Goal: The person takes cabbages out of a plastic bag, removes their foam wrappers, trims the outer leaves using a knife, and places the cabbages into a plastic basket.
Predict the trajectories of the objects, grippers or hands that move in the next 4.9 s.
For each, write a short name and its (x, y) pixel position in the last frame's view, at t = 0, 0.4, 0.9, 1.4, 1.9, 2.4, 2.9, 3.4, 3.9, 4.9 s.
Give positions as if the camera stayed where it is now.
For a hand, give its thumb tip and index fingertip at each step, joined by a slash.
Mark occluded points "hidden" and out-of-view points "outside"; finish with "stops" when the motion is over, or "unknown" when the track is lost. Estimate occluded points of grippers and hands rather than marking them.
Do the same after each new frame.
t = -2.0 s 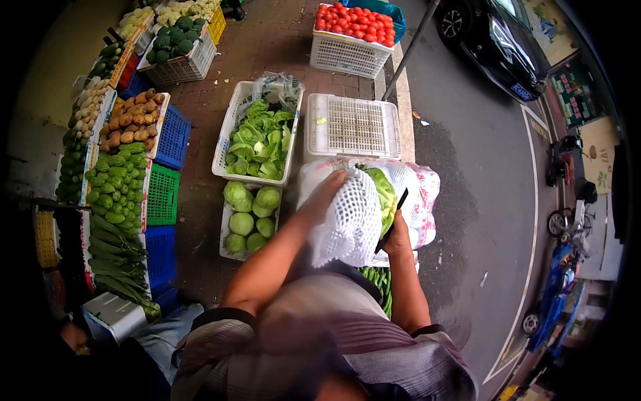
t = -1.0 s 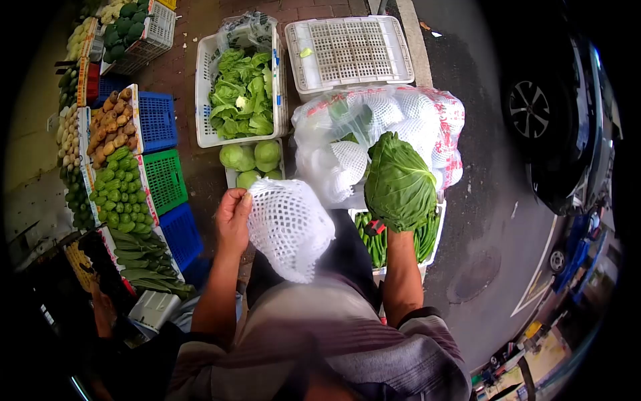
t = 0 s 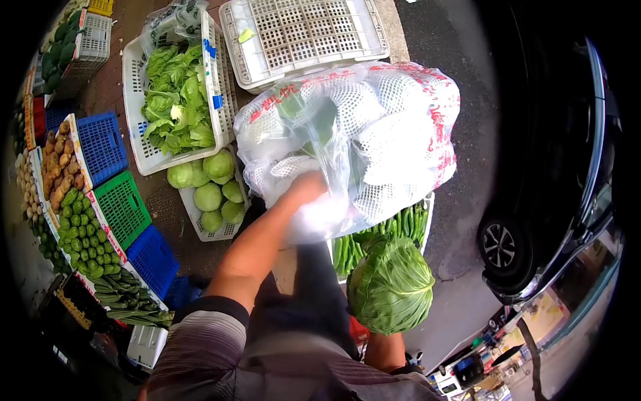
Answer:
large green cabbage: (391, 285) (410, 303) (399, 289) (379, 286) (279, 250) (169, 246) (154, 296) (175, 315) (188, 310) (193, 296)
white foam net wrapper: (319, 213) (346, 225) (306, 196) (309, 203) hidden hidden hidden (299, 205) stops
knife with black and red handle: hidden hidden hidden hidden (313, 209) (231, 252) (185, 311) hidden hidden (217, 281)
dark green cabbage leaf: hidden hidden hidden hidden hidden hidden (209, 168) (218, 242) (216, 251) (234, 238)
left hand: (326, 192)/(324, 186) (398, 158)/(394, 141) (296, 191)/(288, 169) (322, 209)/(316, 195) (211, 245)/(215, 229) (136, 263)/(136, 241) (123, 291)/(119, 265) (165, 302)/(164, 279) (167, 285)/(173, 271) (183, 290)/(189, 269)
right hand: (366, 269)/(379, 252) (387, 281)/(399, 267) (375, 267)/(386, 249) (374, 277)/(379, 254) (317, 222)/(283, 224) (201, 213)/(196, 212) (130, 295)/(151, 258) (154, 315)/(160, 273) (173, 296)/(182, 270) (188, 273)/(198, 262)

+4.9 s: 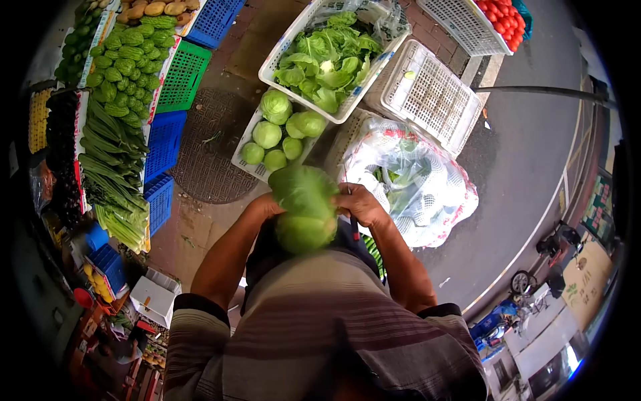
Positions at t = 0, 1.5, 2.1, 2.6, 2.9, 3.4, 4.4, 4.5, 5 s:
large green cabbage: (306, 216) (294, 166) (299, 114) (298, 107) (293, 101) (294, 102) (305, 90) (304, 77) (301, 63)
knife with black and red handle: (354, 218) (374, 116) (339, 130) (316, 103) (311, 100) (312, 99) (338, 82) (346, 70) (349, 82)
dark green cabbage leaf: (301, 187) (363, 82) (323, 16) stops
left hand: (307, 206)/(313, 193) (274, 152)/(287, 142) (290, 102)/(291, 98) (290, 89)/(295, 92) (290, 95)/(284, 88) (293, 95)/(285, 90) (299, 86)/(293, 74) (299, 76)/(290, 65) (303, 73)/(275, 51)
right hand: (333, 199)/(332, 195) (359, 96)/(357, 95) (333, 136)/(333, 122) (319, 108)/(315, 90) (314, 104)/(309, 87) (315, 101)/(314, 90) (323, 75)/(328, 75) (328, 69)/(336, 65) (334, 86)/(341, 73)

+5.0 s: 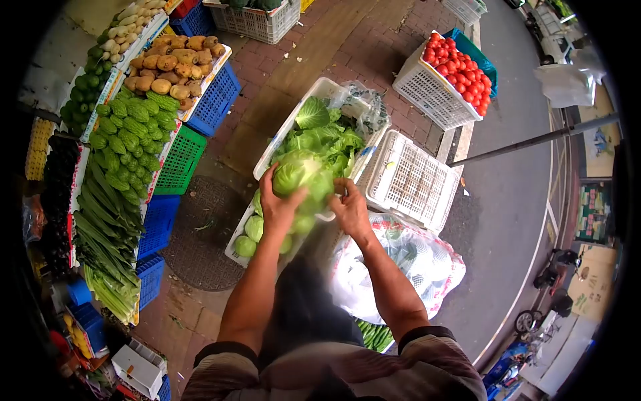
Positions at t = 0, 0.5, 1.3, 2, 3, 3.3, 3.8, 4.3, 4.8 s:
large green cabbage: (301, 178) (283, 195) (325, 255) (331, 247) (320, 250) (315, 251) (289, 268) (339, 264) (319, 259)
knife with black and red handle: (342, 192) (369, 235) (353, 256) (356, 284) (364, 264) (368, 296) (382, 242) (366, 279) (351, 290)
green cabbage leaf: (320, 190) (336, 204) (331, 165) stops
green cabbage leaf: hidden hidden hidden hidden hidden (347, 205) (338, 153) (311, 139) (311, 139)
left hand: (304, 188)/(278, 164) (260, 203)/(263, 188) (300, 243)/(328, 239) (325, 272)/(304, 239) (309, 279)/(283, 251) (302, 275)/(287, 249) (266, 260)/(294, 248) (288, 292)/(311, 262) (313, 286)/(295, 245)
right hand: (329, 198)/(335, 184) (354, 233)/(358, 231) (355, 228)/(333, 232) (358, 293)/(378, 258) (364, 274)/(367, 250) (379, 264)/(372, 246) (391, 217)/(378, 208) (376, 263)/(353, 248) (356, 299)/(365, 261)

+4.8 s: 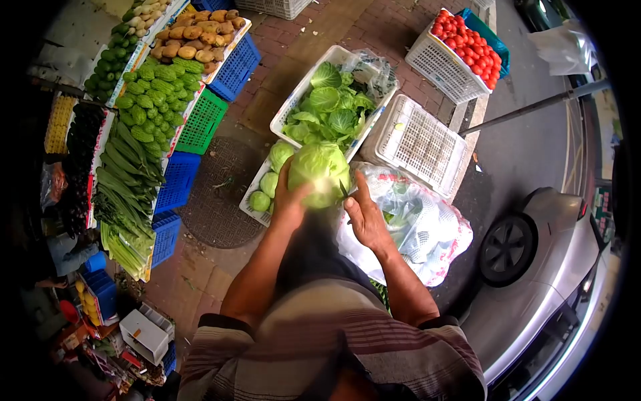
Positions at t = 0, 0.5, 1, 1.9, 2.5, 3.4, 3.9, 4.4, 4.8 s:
large green cabbage: (319, 175) (320, 181) (316, 185) (287, 196) (274, 231) (288, 189) stops
knife with black and red handle: (346, 196) (342, 200) (348, 202) (382, 199) (346, 215) (393, 316) (391, 314) (390, 311) (388, 309)
light green cabbage leaf: hidden hidden (335, 167) (378, 151) (321, 112) stops
left hand: (309, 185)/(298, 155) (319, 196)/(296, 164) (316, 199)/(294, 169) (253, 188)/(281, 174) (261, 225)/(263, 224) (270, 247)/(272, 251) (285, 255)/(287, 257) (290, 266)/(291, 267) (265, 289)/(267, 289)
right hand: (348, 199)/(360, 173) (343, 200)/(356, 172) (350, 194)/(350, 175) (402, 158)/(385, 160) (339, 198)/(338, 203) (385, 295)/(383, 300) (379, 318)/(375, 320) (382, 303)/(378, 306) (397, 290)/(392, 291)

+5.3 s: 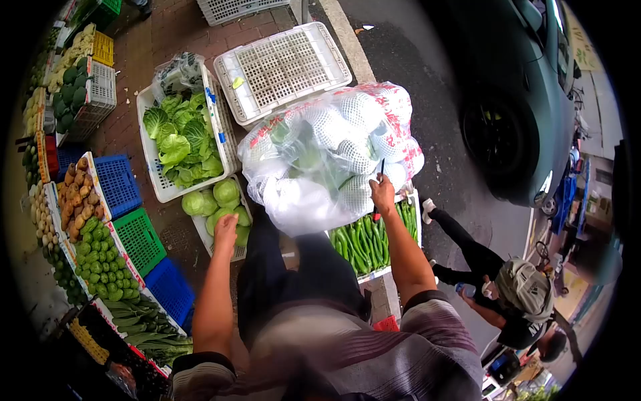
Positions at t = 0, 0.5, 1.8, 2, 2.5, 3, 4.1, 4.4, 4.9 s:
knife with black and red handle: (380, 186) (389, 167) (403, 152) (401, 148) (389, 144) (381, 141) (304, 220) (271, 191) (266, 191)
plastic bag of cabbages: (330, 155) (330, 159) (322, 158) (319, 158) (299, 149) (321, 154) (300, 157) (292, 156) (279, 146)
white foam net wrapper: hidden hidden hidden hidden hidden hidden (238, 155) (236, 160) (238, 169)
left hand: (235, 216)/(231, 215) (257, 175)/(258, 177) (249, 218)/(253, 214) (247, 217)/(250, 216) (212, 183)/(217, 185) (220, 188)/(221, 191) (240, 166)/(237, 173) (234, 160)/(231, 164) (248, 176)/(247, 177)
right hand: (371, 181)/(378, 176) (381, 160)/(389, 158) (402, 130)/(401, 133) (398, 126)/(401, 132) (387, 130)/(389, 137) (378, 143)/(380, 149) (291, 213)/(293, 208) (261, 189)/(262, 185) (251, 171)/(258, 175)

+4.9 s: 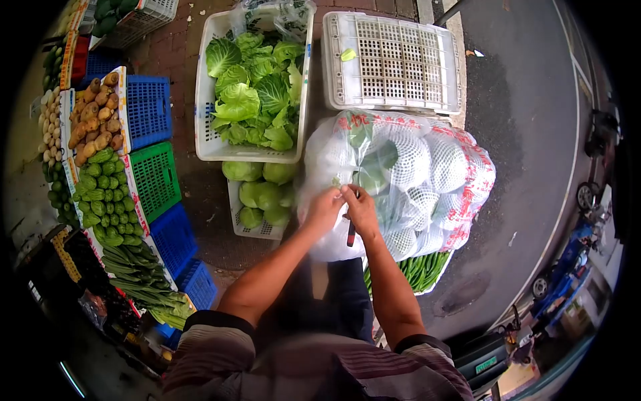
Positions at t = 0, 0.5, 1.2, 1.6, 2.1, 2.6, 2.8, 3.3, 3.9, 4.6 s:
knife with black and red handle: (354, 219) (360, 246) (396, 283) (387, 286) (397, 290) (393, 289) (397, 291) (386, 220) (356, 267) (277, 223)
small green cabbage: hidden (342, 204) (342, 204) (349, 199) (340, 199) (341, 200) (335, 204) (279, 235) (240, 277) (207, 286)
white foam net wrapper: (329, 178) (339, 207) (359, 257) (362, 250) (371, 254) (367, 253) (370, 261) (348, 227) (331, 222) (331, 222)
left hand: (344, 199)/(340, 197) (320, 208)/(317, 201) (332, 190)/(327, 184) (361, 212)/(338, 189) (339, 194)/(330, 183) (351, 199)/(343, 188) (342, 203)/(338, 190) (261, 228)/(278, 218) (230, 233)/(255, 224) (200, 253)/(218, 239)
right hand: (346, 189)/(347, 191) (351, 233)/(351, 236) (387, 267)/(388, 266) (387, 263)/(387, 265) (397, 267)/(396, 269) (393, 268)/(393, 270) (397, 270)/(397, 271) (382, 220)/(384, 218) (330, 241)/(331, 231) (232, 186)/(261, 157)

